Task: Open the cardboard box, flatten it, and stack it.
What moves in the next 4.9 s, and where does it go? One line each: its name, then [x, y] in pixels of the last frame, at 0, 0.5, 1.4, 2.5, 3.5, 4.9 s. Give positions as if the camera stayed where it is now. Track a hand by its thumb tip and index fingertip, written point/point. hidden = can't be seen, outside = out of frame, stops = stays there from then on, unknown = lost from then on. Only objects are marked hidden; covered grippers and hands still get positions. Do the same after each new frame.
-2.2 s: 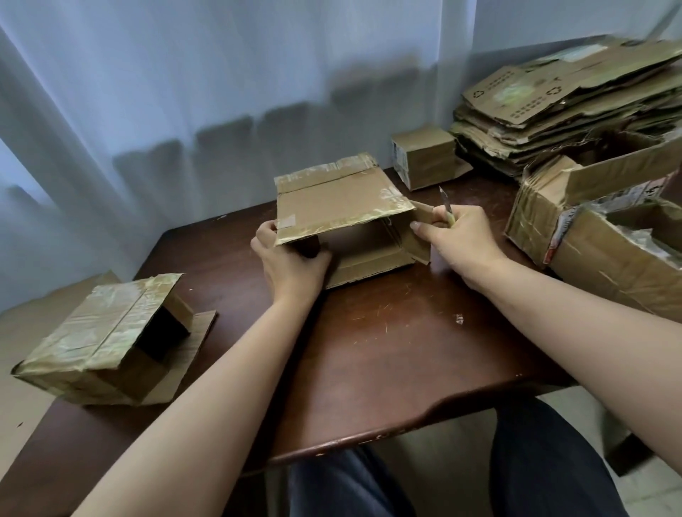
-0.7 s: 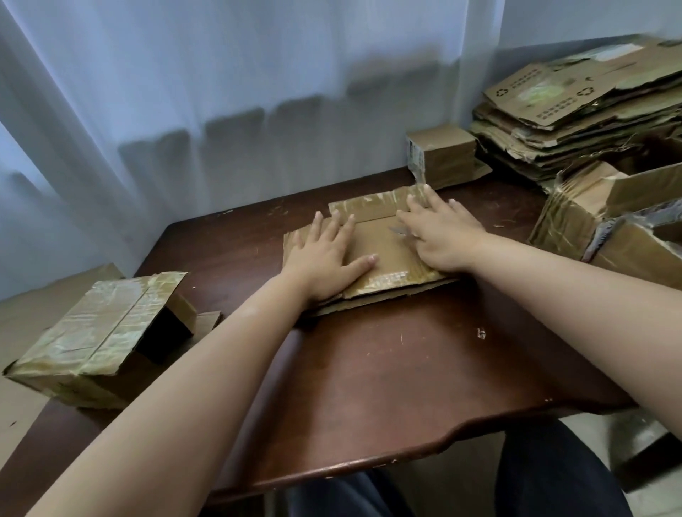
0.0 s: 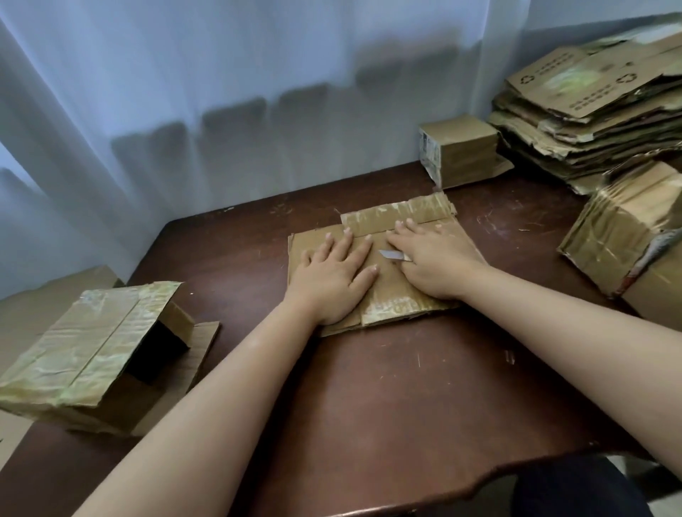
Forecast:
brown cardboard box with white label scrap: [378, 267] [377, 254] [392, 255] outside [645, 66] [657, 45]
yellow utility knife: [396, 256] [425, 213] [457, 246] outside outside outside
left hand: [375, 265]/[370, 235] [346, 232]/[314, 199] [349, 271]/[288, 232] [614, 59]/[554, 50] [620, 81]/[569, 77] [625, 50]/[588, 42]
right hand: [402, 253]/[386, 227] [427, 212]/[420, 216] [431, 246]/[487, 219] outside [678, 50]/outside outside

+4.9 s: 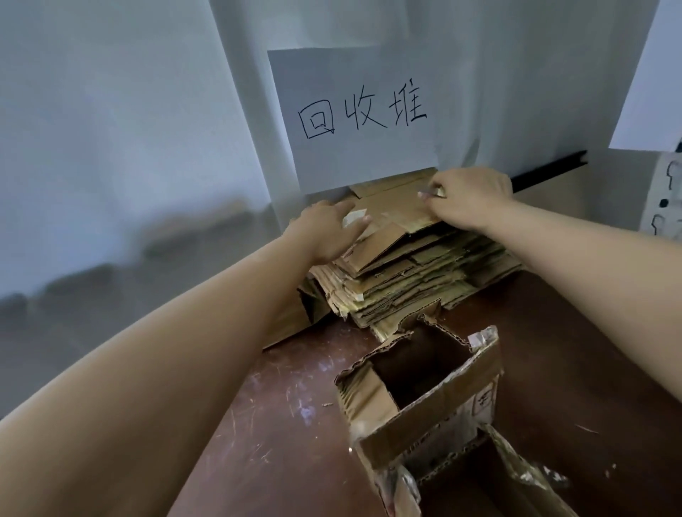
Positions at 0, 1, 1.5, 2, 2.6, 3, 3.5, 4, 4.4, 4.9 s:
brown cardboard box with white label scrap: [389, 213] [364, 230] stops
yellow utility knife: [435, 192] [132, 456] outside [192, 423] [185, 441] [212, 434] [190, 434] [138, 454] [145, 440] [150, 425]
left hand: [369, 216]/[352, 203] outside outside outside outside outside/[52, 511] outside/[28, 512] outside outside outside
right hand: [419, 187]/[431, 188] [89, 473]/[126, 440] outside [158, 437]/[207, 460] [166, 478]/[178, 494] [194, 477]/[224, 388] [172, 444]/[168, 433] [76, 454]/[156, 474] [86, 447]/[161, 466] [130, 426]/[134, 426]

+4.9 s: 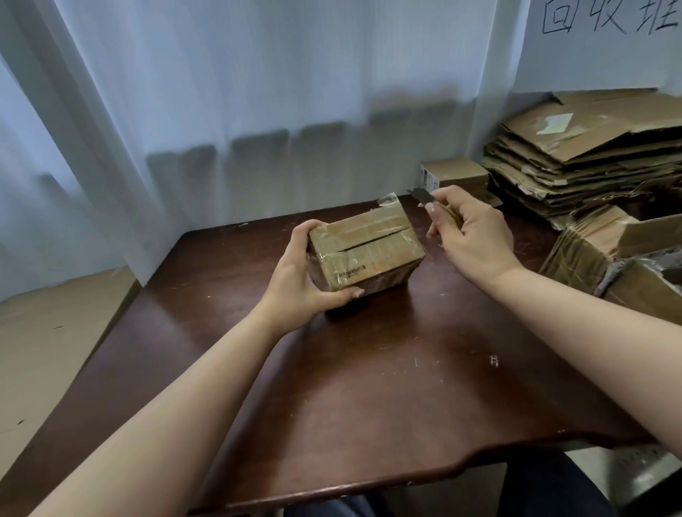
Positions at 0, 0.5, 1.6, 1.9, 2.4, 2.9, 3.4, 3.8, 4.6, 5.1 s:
small heavily taped cardboard box: [364, 254] [363, 248] [362, 251] [362, 258] [340, 259] [353, 256] [345, 252] [339, 253] [350, 272] [353, 271]
yellow utility knife: [439, 207] [385, 239] [375, 252] [407, 242] [449, 218] [395, 226] [401, 226] [378, 228] [405, 246] [402, 259]
left hand: [356, 296]/[329, 231] [363, 292]/[334, 222] [370, 291]/[348, 217] [355, 296]/[335, 224] [334, 304]/[308, 231] [377, 296]/[365, 200] [353, 284]/[343, 200] [355, 294]/[334, 202] [360, 224]/[368, 212] [365, 218]/[368, 210]
right hand: [429, 203]/[424, 207] [396, 238]/[388, 235] [382, 238]/[387, 244] [419, 233]/[430, 240] [447, 214]/[451, 220] [396, 228]/[388, 244] [405, 229]/[401, 253] [381, 229]/[381, 238] [403, 243]/[403, 258] [397, 254]/[402, 266]

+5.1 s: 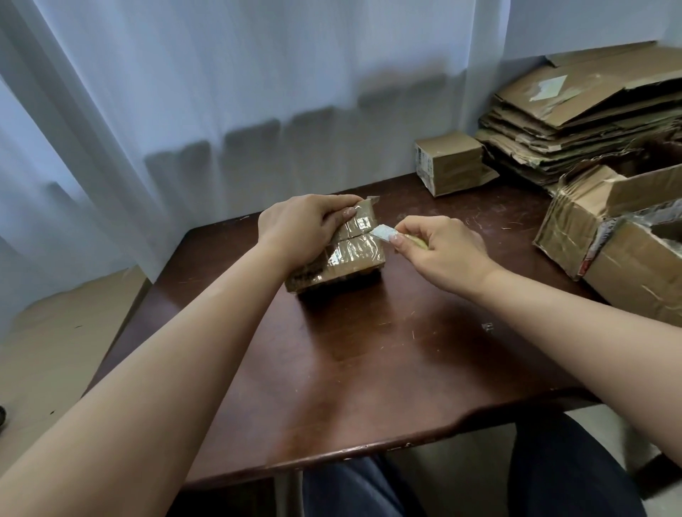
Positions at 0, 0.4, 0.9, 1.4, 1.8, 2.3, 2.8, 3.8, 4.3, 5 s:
small heavily taped cardboard box: [341, 248] [341, 249] [342, 249] [345, 246] [359, 273] [360, 247] [386, 235] [390, 232] [383, 233] [342, 237]
yellow utility knife: [394, 236] [406, 219] [398, 229] [422, 249] [421, 222] [414, 218] [442, 214] [443, 215] [462, 243] [401, 213]
left hand: [354, 199]/[359, 191] [351, 201]/[357, 191] [351, 200]/[358, 192] [352, 197]/[356, 190] [375, 223]/[370, 205] [360, 253]/[355, 207] [392, 203]/[392, 183] [406, 195]/[405, 183] [396, 204]/[398, 189] [344, 274]/[322, 224]
right hand: [389, 231]/[394, 243] [406, 212]/[406, 224] [395, 222]/[397, 235] [421, 243]/[430, 257] [423, 221]/[419, 242] [416, 217]/[414, 234] [438, 210]/[435, 215] [452, 211]/[453, 221] [467, 234]/[468, 240] [383, 224]/[389, 220]

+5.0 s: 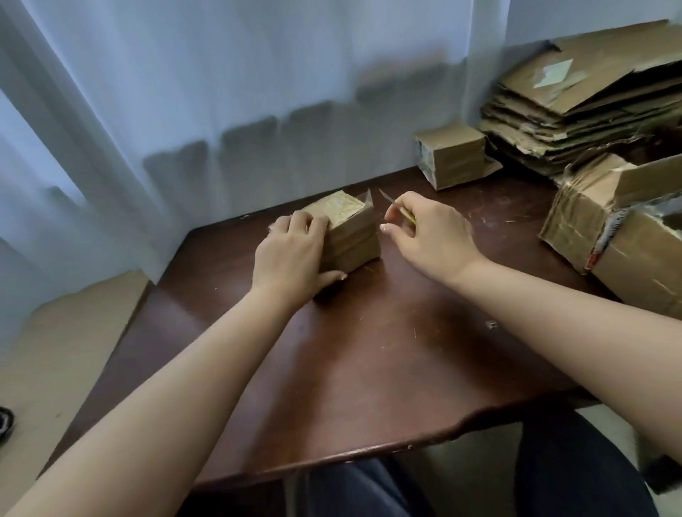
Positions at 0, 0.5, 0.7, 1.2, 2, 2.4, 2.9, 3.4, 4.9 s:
small heavily taped cardboard box: [341, 235] [338, 241] [341, 249] [338, 247] [340, 254] [340, 250] [338, 247] [352, 247] [373, 277]
yellow utility knife: [401, 209] [362, 210] [362, 214] [384, 229] [366, 327] [420, 239] [395, 220] [468, 197] [434, 188]
left hand: [344, 273]/[320, 221] [332, 239]/[327, 188] [335, 242]/[330, 203] [322, 238]/[316, 240] [310, 221]/[317, 234] [330, 256]/[316, 243] [328, 255]/[322, 240] [303, 276]/[335, 226] [301, 210]/[324, 226]
right hand: [383, 221]/[389, 216] [351, 246]/[348, 197] [358, 245]/[357, 211] [363, 236]/[367, 213] [361, 320]/[332, 292] [382, 251]/[406, 228] [362, 246]/[389, 212] [446, 216]/[432, 215] [395, 192]/[409, 215]

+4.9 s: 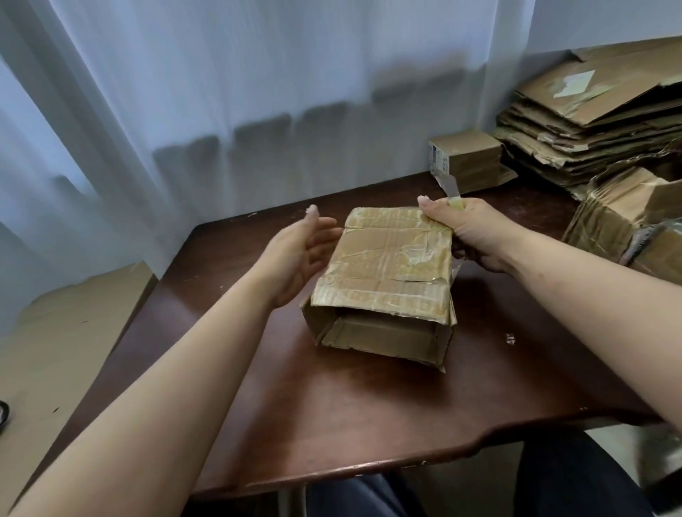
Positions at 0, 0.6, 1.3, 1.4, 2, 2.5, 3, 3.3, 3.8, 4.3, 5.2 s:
small heavily taped cardboard box: [386, 282] [389, 287] [391, 310] [391, 310] [385, 317] [377, 303] [370, 299] [378, 295] [382, 288] [411, 207] outside
yellow utility knife: [453, 194] [445, 197] [440, 244] [439, 249] [384, 247] [393, 268] [391, 284] [414, 240] [462, 233] [504, 165] outside
left hand: [315, 210]/[336, 228] [351, 217]/[377, 238] [389, 278]/[349, 245] [389, 278]/[356, 247] [385, 300]/[355, 255] [395, 303]/[361, 257] [390, 319]/[361, 268] [385, 307]/[355, 261] [345, 292]/[298, 303] [364, 222]/[335, 226] [644, 14]/[594, 3]
right hand: [413, 197]/[425, 221] [407, 199]/[406, 229] [407, 273]/[417, 241] [405, 272]/[417, 243] [393, 248]/[386, 240] [391, 271]/[387, 244] [373, 288]/[365, 259] [402, 240]/[395, 243] [428, 236]/[455, 266] [452, 194]/[473, 184] outside

